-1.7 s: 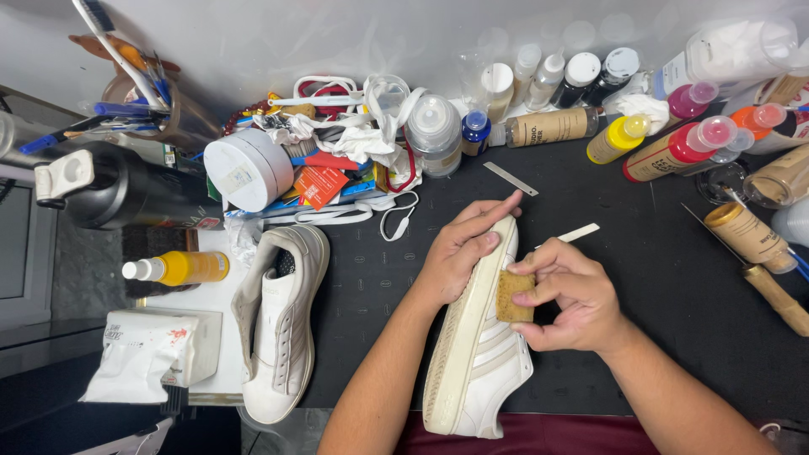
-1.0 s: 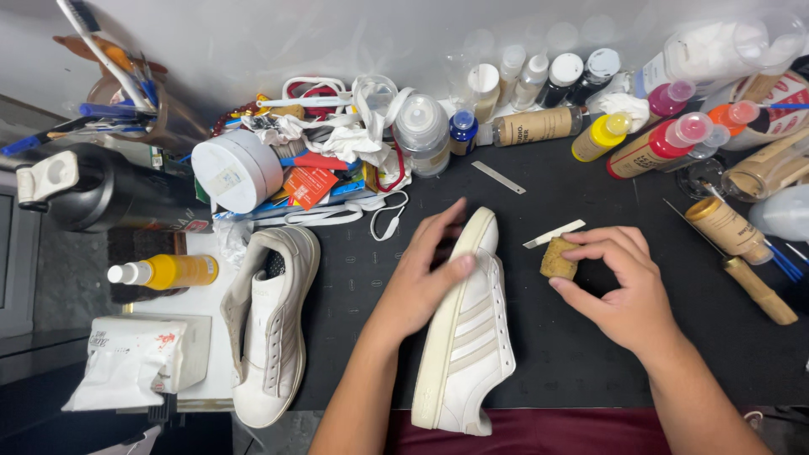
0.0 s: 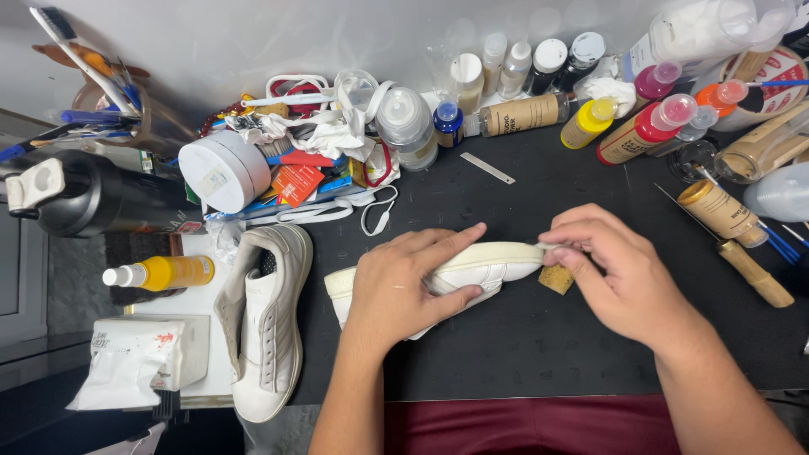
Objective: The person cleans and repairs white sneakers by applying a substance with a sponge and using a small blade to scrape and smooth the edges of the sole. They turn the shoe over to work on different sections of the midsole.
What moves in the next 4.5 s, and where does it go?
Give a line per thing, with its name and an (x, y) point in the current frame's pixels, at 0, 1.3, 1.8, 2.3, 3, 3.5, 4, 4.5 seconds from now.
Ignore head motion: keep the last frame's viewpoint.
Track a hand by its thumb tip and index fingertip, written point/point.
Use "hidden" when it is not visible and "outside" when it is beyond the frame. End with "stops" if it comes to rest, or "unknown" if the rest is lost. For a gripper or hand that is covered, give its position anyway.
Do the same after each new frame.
white sneaker with beige stripes: (440, 281) (433, 280) (433, 281) (433, 282) (443, 292) (447, 312) (463, 281) (462, 282)
yellow-brown sponge block: (556, 278) (556, 278) (556, 278) (556, 278) (556, 278) (553, 273) (500, 219) (483, 219)
small blade with white handle: (554, 245) (531, 262) (528, 258) (519, 265) (557, 226) (580, 217) stops
left hand: (480, 293)/(484, 225) (477, 290)/(478, 222) (476, 290)/(476, 222) (478, 292)/(479, 224) (456, 258)/(416, 202) (414, 242)/(430, 178) (450, 209)/(470, 148) (457, 206)/(472, 153)
right hand: (558, 256)/(551, 240) (520, 282)/(498, 263) (528, 273)/(497, 260) (533, 265)/(508, 251) (562, 247)/(561, 229) (549, 297)/(548, 253) (506, 248)/(500, 204) (481, 253)/(485, 218)

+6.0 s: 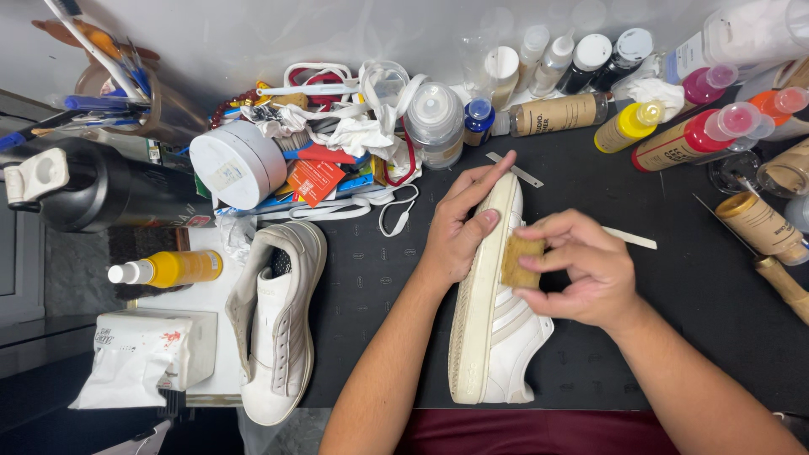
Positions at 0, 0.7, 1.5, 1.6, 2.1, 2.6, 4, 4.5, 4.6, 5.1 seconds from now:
yellow-brown sponge block: (522, 262) (526, 253) (529, 244) (524, 286) (527, 276) (529, 246) (527, 250) (523, 273) (525, 258) (527, 246)
right hand: (518, 286)/(528, 256) (518, 284)/(527, 256) (521, 278)/(533, 252) (519, 308)/(527, 284) (521, 302)/(529, 276) (520, 280)/(531, 255) (519, 282)/(531, 257) (518, 302)/(528, 275) (518, 286)/(530, 258) (517, 281)/(531, 255)

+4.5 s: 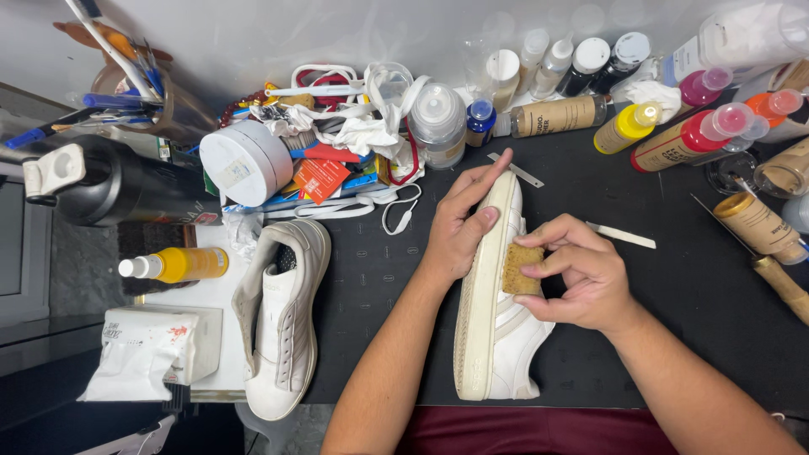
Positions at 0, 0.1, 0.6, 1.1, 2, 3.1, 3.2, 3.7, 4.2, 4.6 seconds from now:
white sneaker with beige stripes: (496, 294) (497, 295) (499, 294) (496, 294) (498, 294) (505, 313) (509, 302) (513, 302) (502, 300) (499, 300)
yellow-brown sponge block: (522, 269) (524, 255) (525, 244) (520, 288) (527, 258) (604, 312) stops
small blade with white handle: (622, 235) (622, 235) (622, 235) (622, 235) (622, 235) (634, 250) (638, 253) (650, 247) (567, 274) (569, 277)
left hand: (497, 214)/(504, 157) (499, 213)/(506, 157) (497, 215)/(504, 158) (499, 215)/(507, 157) (495, 211)/(503, 156) (475, 361)/(518, 256) (479, 340)/(526, 256) (505, 300)/(533, 258) (502, 291)/(526, 256) (501, 291)/(526, 258)
right hand: (517, 299)/(527, 272) (517, 283)/(528, 255) (516, 278)/(530, 252) (520, 313)/(530, 290) (516, 299)/(526, 274) (626, 261)/(631, 236) (630, 257)/(634, 241) (641, 250)/(636, 228) (572, 305)/(568, 282) (559, 305)/(556, 283)

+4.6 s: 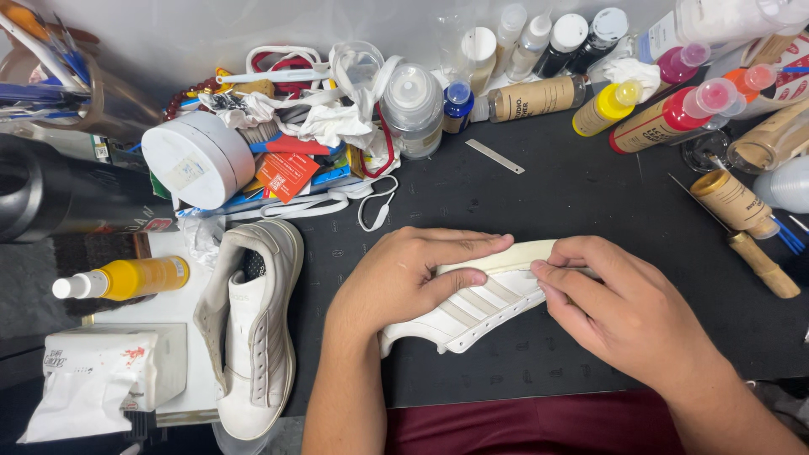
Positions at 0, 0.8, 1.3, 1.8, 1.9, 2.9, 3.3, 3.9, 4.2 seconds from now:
small blade with white handle: (568, 269) (565, 270) (565, 269) (567, 268) (566, 268) (562, 265) (558, 265) (542, 265) (570, 261)
right hand: (545, 292)/(541, 270) (543, 296)/(524, 266) (541, 289)/(524, 265) (545, 289)/(532, 268) (543, 289)/(530, 268) (558, 286)/(525, 261) (556, 286)/(526, 264) (553, 275)/(523, 258) (569, 268)/(557, 251)

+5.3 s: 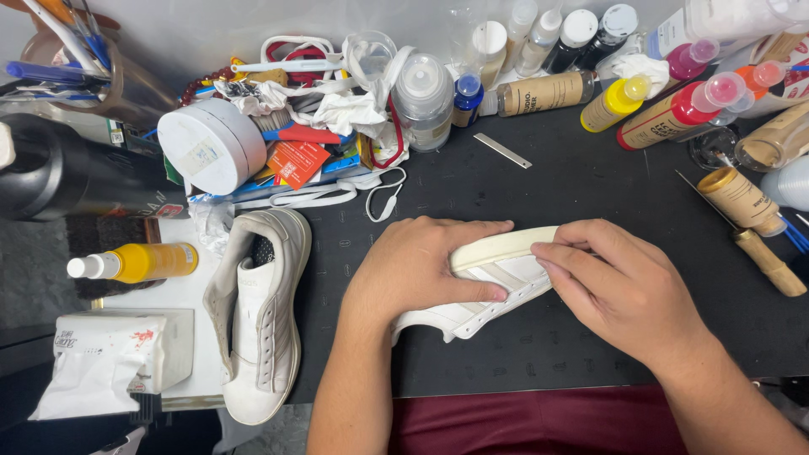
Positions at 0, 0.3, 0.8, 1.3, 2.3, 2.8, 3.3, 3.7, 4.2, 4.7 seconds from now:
yellow-brown sponge block: (586, 290) (586, 290) (586, 290) (586, 290) (586, 290) (586, 290) (586, 290) (586, 290) (598, 285) (546, 253)
small blade with white handle: (554, 254) (551, 255) (545, 260) (545, 260) (539, 269) (514, 265) (549, 249) (638, 224) (635, 217) (635, 217)
left hand: (503, 303)/(509, 229) (504, 304)/(510, 230) (504, 304)/(510, 232) (504, 304)/(510, 232) (505, 306)/(510, 230) (506, 303)/(507, 228) (505, 306)/(511, 230) (507, 307)/(509, 228) (511, 272)/(473, 206) (496, 188)/(516, 131)
right hand: (543, 267)/(540, 247) (544, 269)/(537, 250) (554, 264)/(539, 249) (555, 259)/(540, 248) (539, 276)/(537, 255) (519, 281)/(522, 245) (551, 258)/(557, 243) (623, 221)/(633, 216) (577, 297)/(588, 262) (535, 269)/(543, 232)

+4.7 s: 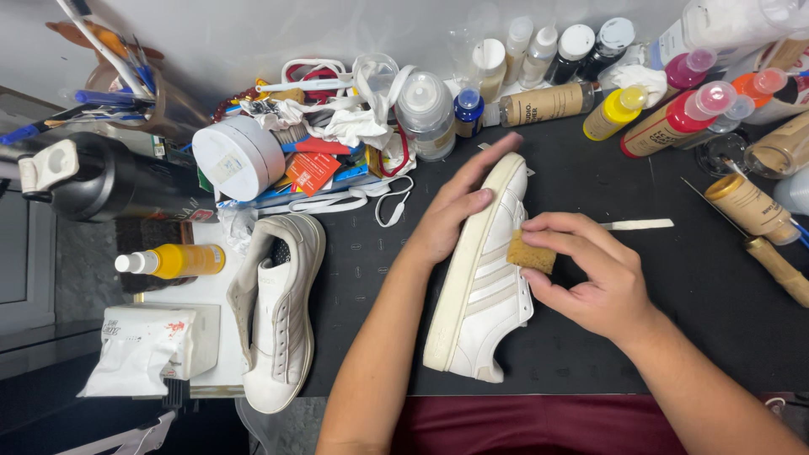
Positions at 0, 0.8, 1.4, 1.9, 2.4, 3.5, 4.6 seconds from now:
yellow-brown sponge block: (532, 252) (497, 228) (497, 264) (499, 249) (562, 248) hidden (593, 239)
small blade with white handle: (637, 224) (637, 224) (637, 224) (637, 224) (637, 224) (517, 245) (499, 242)
left hand: (488, 191)/(511, 139) (465, 199)/(487, 162) (469, 200)/(488, 164) (468, 201)/(487, 168) (464, 205)/(486, 168) (455, 200)/(474, 163) (455, 201)/(475, 162)
right hand: (531, 269)/(535, 234) (488, 258)/(488, 229) (491, 284)/(492, 265) (491, 272)/(492, 252) (553, 274)/(552, 250) (509, 256)/(505, 240) (487, 251)/(483, 235)

